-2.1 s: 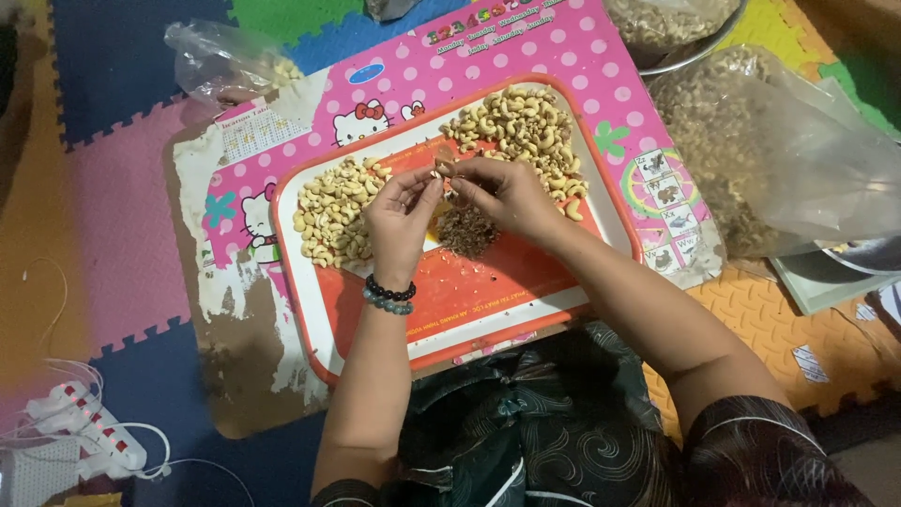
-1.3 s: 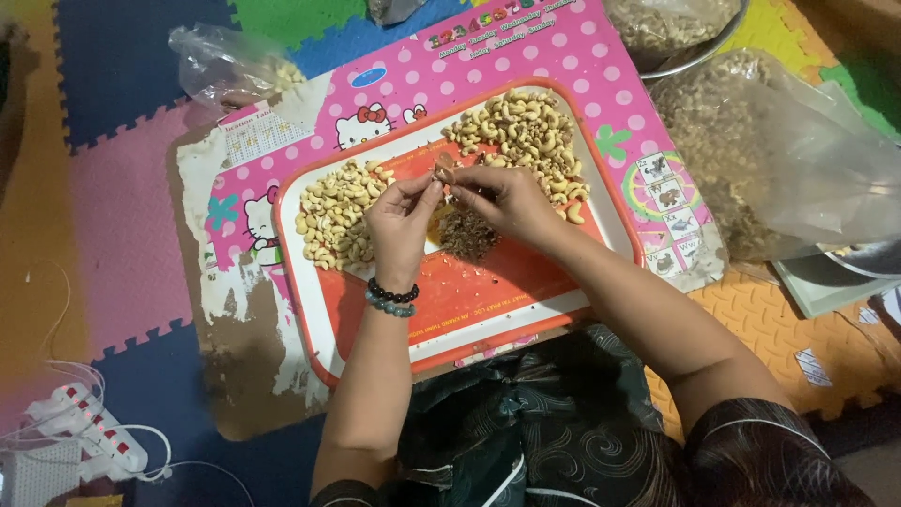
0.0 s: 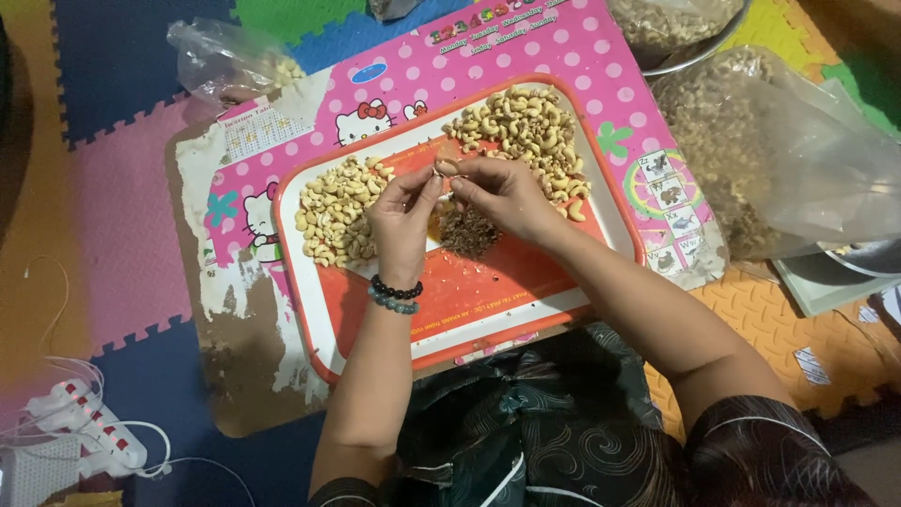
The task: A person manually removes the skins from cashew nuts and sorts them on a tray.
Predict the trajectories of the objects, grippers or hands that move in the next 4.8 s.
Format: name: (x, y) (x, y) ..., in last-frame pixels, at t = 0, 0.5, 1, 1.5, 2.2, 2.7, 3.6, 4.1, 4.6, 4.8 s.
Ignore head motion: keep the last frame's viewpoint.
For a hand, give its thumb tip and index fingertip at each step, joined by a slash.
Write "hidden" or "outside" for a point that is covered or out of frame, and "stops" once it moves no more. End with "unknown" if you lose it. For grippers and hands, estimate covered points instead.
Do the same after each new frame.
cashew nut: hidden hidden hidden hidden hidden hidden hidden hidden (471, 191) (441, 181)
left hand: (437, 181)/(431, 169) (442, 181)/(433, 172) (431, 175)/(429, 169) (434, 174)/(432, 173) (435, 181)/(436, 177) (431, 179)/(433, 171) (438, 180)/(437, 175) (424, 193)/(416, 169) (470, 199)/(471, 182) (437, 185)/(440, 175)
right hand: (448, 180)/(441, 168) (448, 174)/(441, 163) (459, 168)/(451, 149) (452, 182)/(443, 168) (458, 176)/(453, 159) (456, 175)/(451, 164) (457, 182)/(448, 173) (489, 164)/(494, 108) (495, 144)/(496, 102) (471, 167)/(463, 152)

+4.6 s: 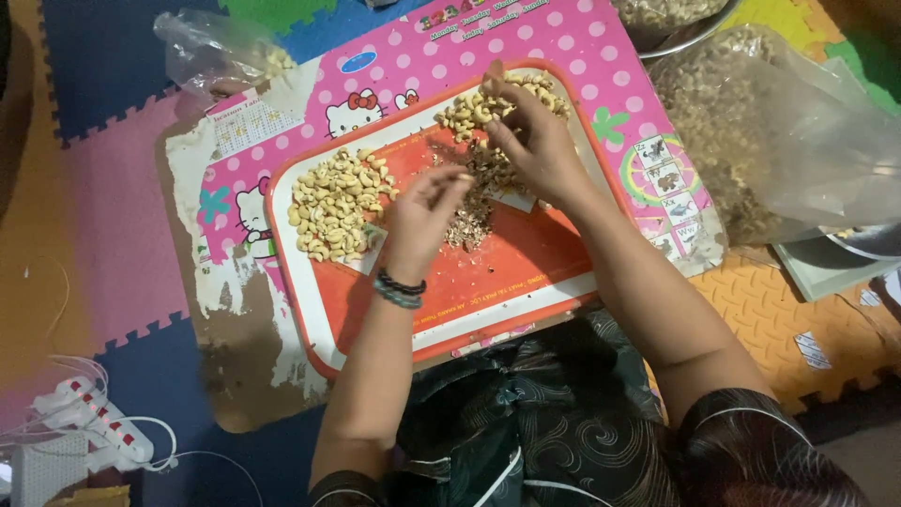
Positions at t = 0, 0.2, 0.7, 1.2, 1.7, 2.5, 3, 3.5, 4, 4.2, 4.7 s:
small dark peeling knife: hidden hidden (450, 171) (453, 163) (442, 170) hidden hidden (446, 169) (511, 169) (535, 169) (593, 170)
cashew nut: (465, 177) (434, 168) (429, 166) (434, 165) (420, 164) (429, 169) (429, 168) (430, 167) (395, 159) hidden hidden
left hand: (464, 186)/(464, 169) (430, 173)/(432, 162) (426, 172)/(428, 161) (425, 173)/(427, 156) (414, 165)/(417, 153) (419, 164)/(425, 159) (418, 164)/(425, 157) (420, 167)/(426, 161) (387, 156)/(389, 148) (368, 167)/(345, 146) (569, 319)/(564, 292)
right hand: (487, 128)/(487, 84) (464, 153)/(455, 138) (455, 177)/(442, 161) (457, 173)/(443, 154) (448, 180)/(435, 163) (448, 177)/(436, 164) (444, 178)/(436, 165) (446, 175)/(437, 158) (488, 126)/(475, 114) (524, 92)/(517, 61) (502, 157)/(490, 118)

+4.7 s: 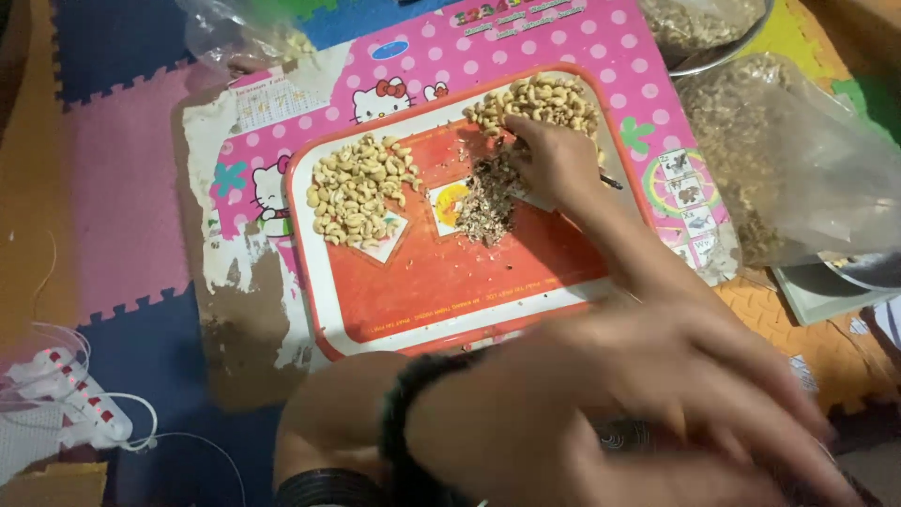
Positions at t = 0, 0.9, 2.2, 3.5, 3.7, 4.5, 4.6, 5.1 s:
small dark peeling knife: (607, 179) (530, 199) hidden hidden hidden hidden hidden hidden
cashew nut: hidden (481, 154) (457, 155) (453, 150) (456, 154) (457, 154) (460, 156) hidden
left hand: (619, 318)/(625, 289) (487, 164)/(476, 134) (462, 161)/(450, 150) (449, 161)/(448, 149) (448, 160)/(449, 145) (446, 162)/(449, 147) (449, 163)/(452, 149) (395, 152)/(390, 131)
right hand: (517, 160)/(509, 120) (482, 143)/(490, 119) (476, 163)/(467, 138) (477, 169)/(466, 153) (473, 163)/(466, 147) (474, 157)/(468, 143) (474, 156)/(469, 143) (520, 125)/(525, 76)

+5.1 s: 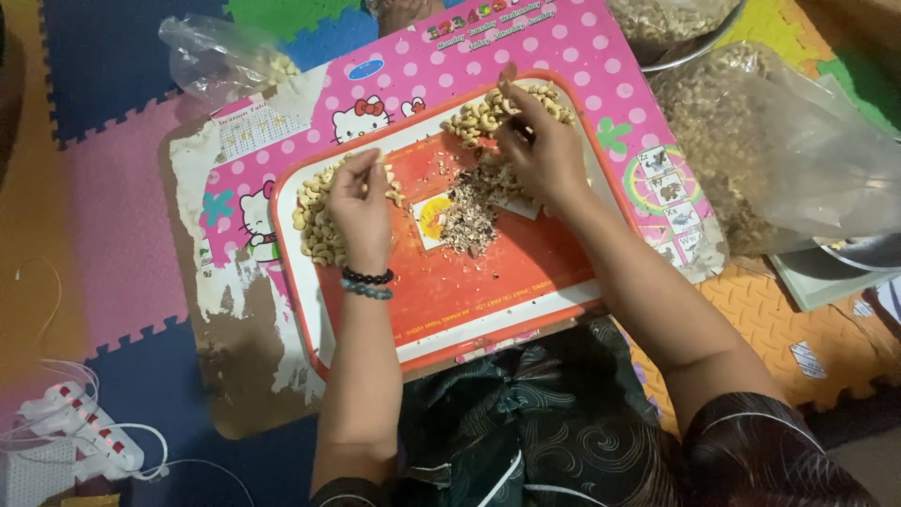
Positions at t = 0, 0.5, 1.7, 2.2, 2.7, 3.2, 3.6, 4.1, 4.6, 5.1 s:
small dark peeling knife: hidden (588, 181) (454, 168) (454, 174) (454, 165) hidden hidden hidden hidden (455, 162)
left hand: (383, 169)/(376, 150) (502, 212)/(499, 195) (434, 175)/(427, 150) (436, 177)/(429, 157) (434, 172)/(426, 153) (436, 175)/(433, 155) (439, 175)/(436, 157) (441, 174)/(438, 166) (437, 170)/(438, 159) (431, 169)/(439, 163)
right hand: (503, 135)/(503, 88) (504, 159)/(495, 112) (458, 180)/(450, 160) (460, 184)/(448, 170) (459, 173)/(450, 157) (455, 181)/(443, 155) (455, 180)/(444, 157) (462, 171)/(450, 166) (461, 178)/(453, 159) (461, 172)/(450, 154)

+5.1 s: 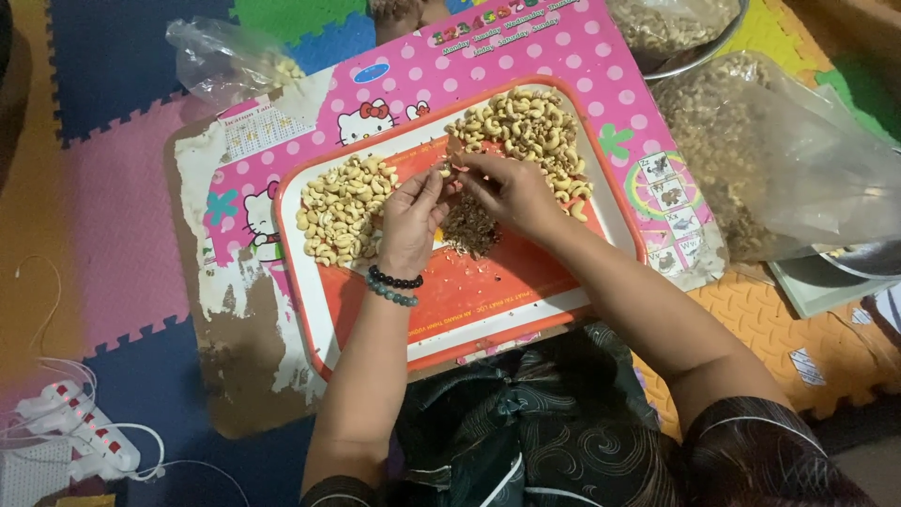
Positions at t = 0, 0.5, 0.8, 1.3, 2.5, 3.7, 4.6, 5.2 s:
left hand: (436, 173)/(443, 168) (441, 176)/(444, 164) (437, 174)/(439, 162) (451, 184)/(442, 161) (450, 187)/(447, 172) (452, 184)/(442, 167) (434, 183)/(431, 167) (436, 175)/(436, 165)
right hand: (466, 177)/(455, 159) (472, 180)/(459, 161) (465, 183)/(456, 171) (462, 188)/(455, 163) (475, 183)/(462, 174) (464, 183)/(457, 167) (480, 150)/(463, 130) (469, 153)/(460, 126)

